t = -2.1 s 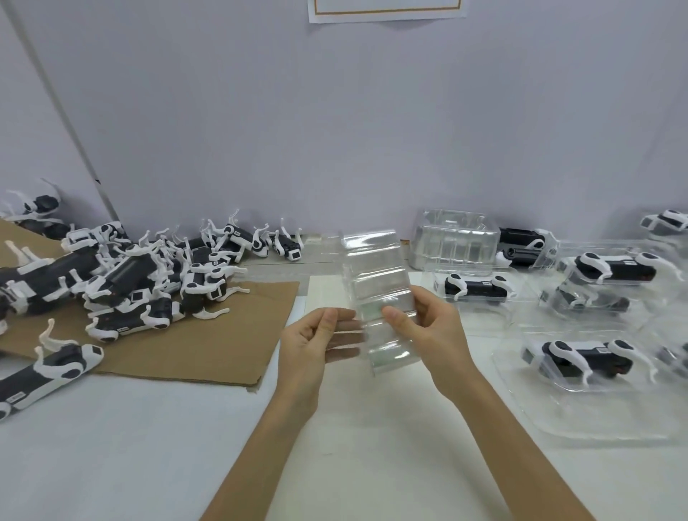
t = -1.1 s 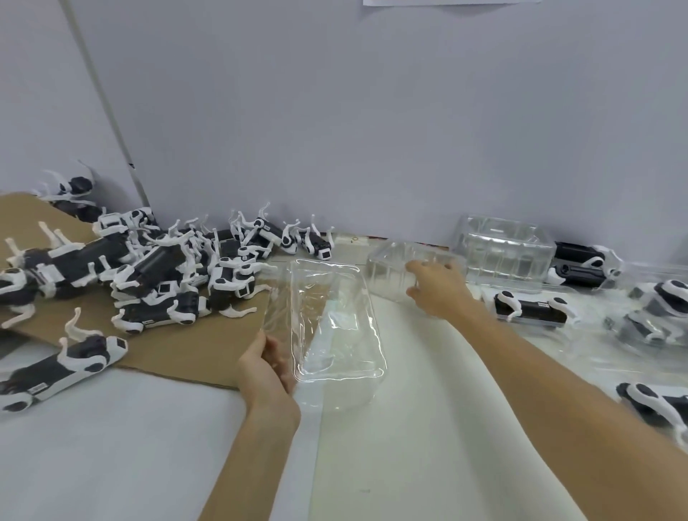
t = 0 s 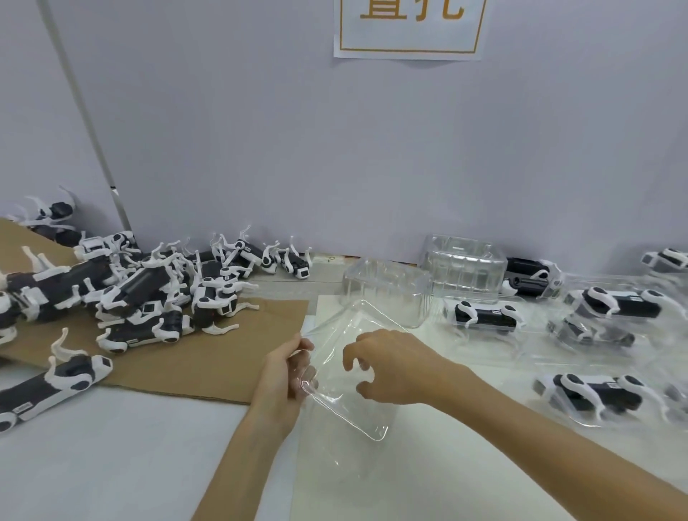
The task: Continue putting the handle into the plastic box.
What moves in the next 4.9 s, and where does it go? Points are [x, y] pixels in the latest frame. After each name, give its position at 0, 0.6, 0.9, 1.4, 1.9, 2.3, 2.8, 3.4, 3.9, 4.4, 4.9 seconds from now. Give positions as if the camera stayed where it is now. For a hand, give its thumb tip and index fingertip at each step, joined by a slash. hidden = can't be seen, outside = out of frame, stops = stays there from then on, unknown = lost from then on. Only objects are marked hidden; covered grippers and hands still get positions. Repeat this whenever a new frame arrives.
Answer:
clear plastic tray: [349, 381] [383, 387] [380, 395] [375, 389] [375, 389] [375, 389] [375, 389] [375, 389] [375, 389] [384, 394] [378, 393]
black and white robot dog toy: [217, 295] [217, 295] [217, 295] [217, 295] [220, 296] [255, 264] [421, 317] [442, 327] [397, 318] [381, 363] [383, 372]
left hand: [305, 338]/[310, 350] [350, 358]/[342, 333] [339, 360]/[339, 340] [269, 326]/[271, 314] [215, 294]/[213, 297] [229, 237]/[233, 248] [387, 317]/[397, 319] [341, 356]/[332, 321] [334, 355]/[343, 332] [335, 357]/[342, 341] [355, 371]/[348, 331]
right hand: [356, 383]/[343, 364] [366, 376]/[376, 373] [359, 405]/[361, 373] [359, 402]/[356, 372] [394, 379]/[383, 360] [394, 380]/[382, 364] [448, 324]/[411, 320] [440, 329]/[433, 311] [400, 330]/[396, 296] [384, 366]/[371, 340] [412, 332]/[405, 322]

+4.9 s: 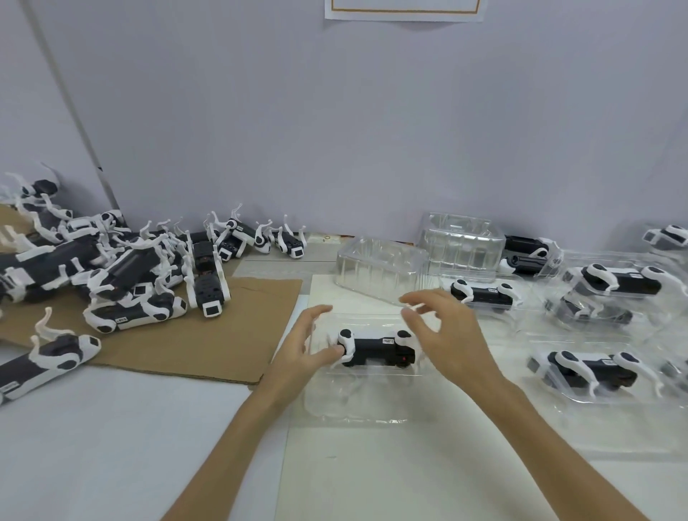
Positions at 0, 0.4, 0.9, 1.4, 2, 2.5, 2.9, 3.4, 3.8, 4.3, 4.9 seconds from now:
stack of clear plastic trays: [382, 269] [382, 269] [382, 269] [382, 269] [382, 269] [382, 269] [382, 269] [382, 269] [360, 279] [345, 306] [353, 303]
clear plastic tray: [368, 371] [371, 350] [371, 326] [378, 353] [378, 327] [492, 279] [498, 283] [500, 276] stops
black and white robot dog toy: [374, 350] [376, 335] [373, 324] [377, 336] [386, 324] [493, 261] [499, 267] stops
left hand: [345, 349]/[339, 310] [346, 335]/[328, 300] [353, 348]/[318, 289] [350, 336]/[334, 301] [296, 318]/[306, 312] [305, 324]/[316, 318] [306, 325]/[316, 318] [308, 329]/[319, 322] [314, 328]/[323, 324] [346, 318]/[356, 321] [348, 320]/[364, 312]
right hand: [405, 309]/[398, 300] [414, 328]/[410, 304] [412, 329]/[431, 297] [415, 334]/[438, 294] [399, 335]/[383, 311] [487, 272]/[467, 253] [484, 288]/[475, 253] [383, 259]/[379, 235] [357, 288]/[368, 280] [359, 320]/[361, 305] [348, 333]/[364, 314]

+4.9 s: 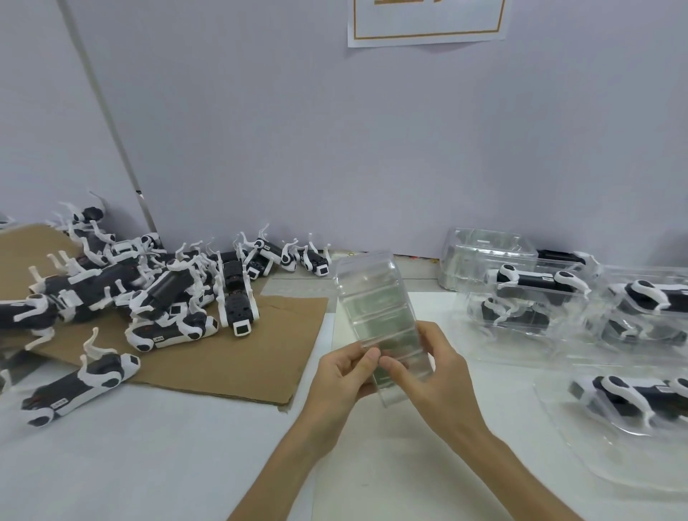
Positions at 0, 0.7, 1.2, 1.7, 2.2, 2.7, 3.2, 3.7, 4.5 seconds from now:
stack of clear plastic trays: [383, 325] [394, 325] [454, 281] [388, 274] [403, 288] stops
clear plastic tray: hidden [371, 326] [290, 309] [291, 317] [326, 331] [374, 327] [377, 370] stops
black and white robot dog toy: [237, 297] [237, 297] [237, 297] [237, 297] [237, 297] [237, 297] [237, 285] [268, 275] [460, 294]
left hand: [377, 343]/[394, 334] [373, 338]/[388, 342] [264, 324]/[274, 331] [245, 329]/[251, 339] [284, 326]/[286, 334] [248, 333]/[247, 325] [256, 317]/[256, 285] [285, 278]/[280, 267] [338, 318]/[334, 290]
right hand: [379, 356]/[394, 336] [389, 345]/[399, 328] [446, 303]/[455, 288] [388, 292]/[390, 270] [393, 298]/[348, 287] [406, 358]/[387, 332] [406, 376]/[392, 355] [431, 357]/[417, 336] [471, 315]/[481, 279]

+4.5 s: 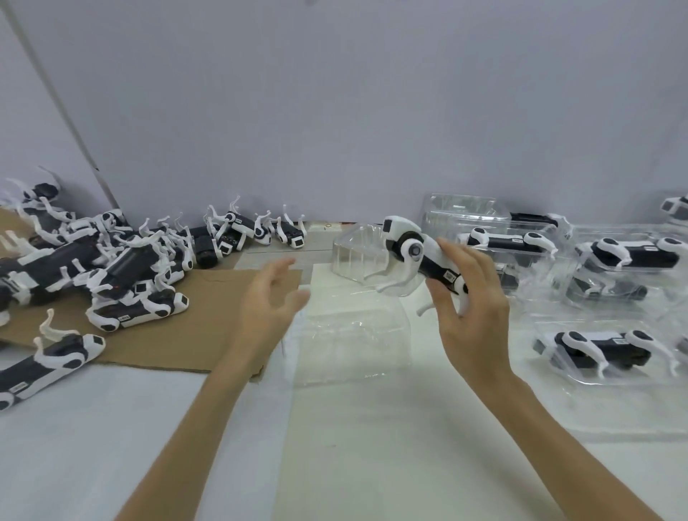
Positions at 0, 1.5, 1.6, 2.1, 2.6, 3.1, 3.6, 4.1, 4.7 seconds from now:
clear plastic tray: [346, 338] [376, 368] [378, 366] [372, 348] [361, 303] [359, 313] [344, 306] [356, 313] [369, 351]
black and white robot dog toy: [426, 258] [377, 341] [378, 339] [377, 326] [361, 295] [361, 307] [348, 300] [359, 304] [369, 332]
left hand: [304, 288]/[299, 259] [342, 342]/[355, 322] [342, 345]/[350, 304] [336, 329]/[335, 294] [342, 319]/[301, 270] [337, 317]/[324, 300] [333, 310]/[295, 286] [342, 316]/[292, 276] [326, 314]/[321, 296]
right hand: [435, 278]/[445, 241] [382, 334]/[370, 318] [380, 331]/[373, 317] [418, 298]/[419, 328] [400, 301]/[416, 270] [395, 306]/[410, 278] [373, 364]/[343, 330] [359, 360]/[348, 344] [347, 367]/[347, 322]

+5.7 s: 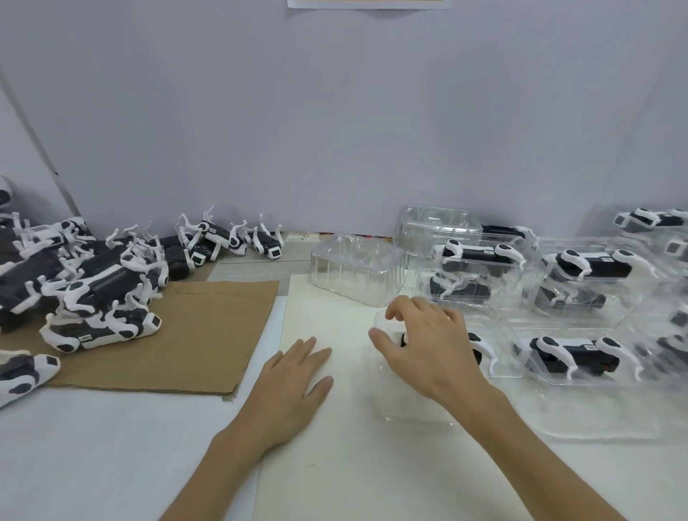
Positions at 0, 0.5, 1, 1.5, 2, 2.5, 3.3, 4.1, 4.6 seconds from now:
stack of clear plastic trays: [358, 269] [358, 269] [341, 267] [286, 289] [310, 303] [315, 298] [339, 222] [357, 265] [357, 265]
clear plastic tray: hidden hidden hidden hidden hidden [288, 305] [255, 292] [274, 301] [273, 335]
left hand: [327, 371]/[329, 339] [327, 370]/[331, 338] [328, 368]/[332, 339] [285, 318]/[298, 315] [304, 331]/[314, 323] [295, 319]/[308, 318] [228, 306]/[238, 303] [226, 308]/[233, 304] [157, 317]/[151, 312]
right hand: [374, 327]/[385, 318] [333, 269]/[339, 237] [347, 273]/[349, 262] [295, 312]/[311, 303] [316, 331]/[323, 317] [330, 314]/[335, 310] [346, 234]/[352, 230] [337, 291]/[290, 299] [309, 367]/[281, 338]

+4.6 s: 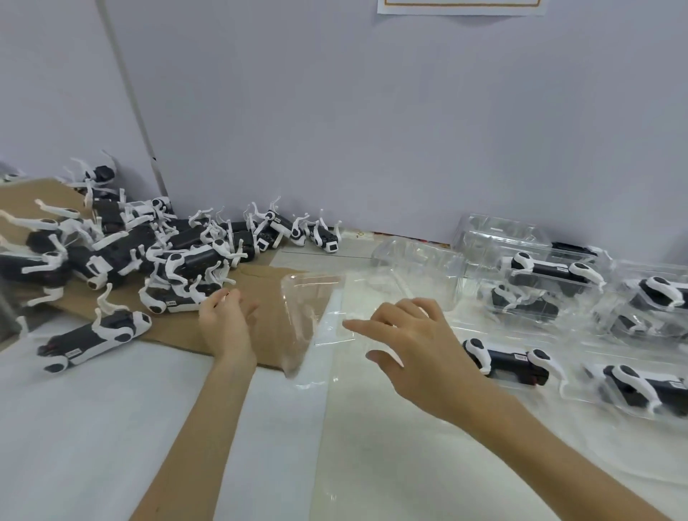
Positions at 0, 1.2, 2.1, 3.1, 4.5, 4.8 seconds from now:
clear plastic tray: [342, 322] [357, 366] [357, 366] [357, 366] [366, 392] [363, 388]
black and white robot dog toy: [185, 295] [185, 295] [234, 306] [321, 259] [414, 367] [396, 372]
left hand: [235, 292]/[229, 287] [235, 267]/[224, 271] [246, 312]/[239, 281] [249, 254]/[257, 261] [316, 325]/[333, 327] [322, 325]/[330, 324]
right hand: [372, 357]/[350, 326] [373, 382]/[355, 355] [376, 381]/[357, 356] [380, 357]/[399, 307] [404, 336]/[398, 337] [400, 346]/[394, 363]

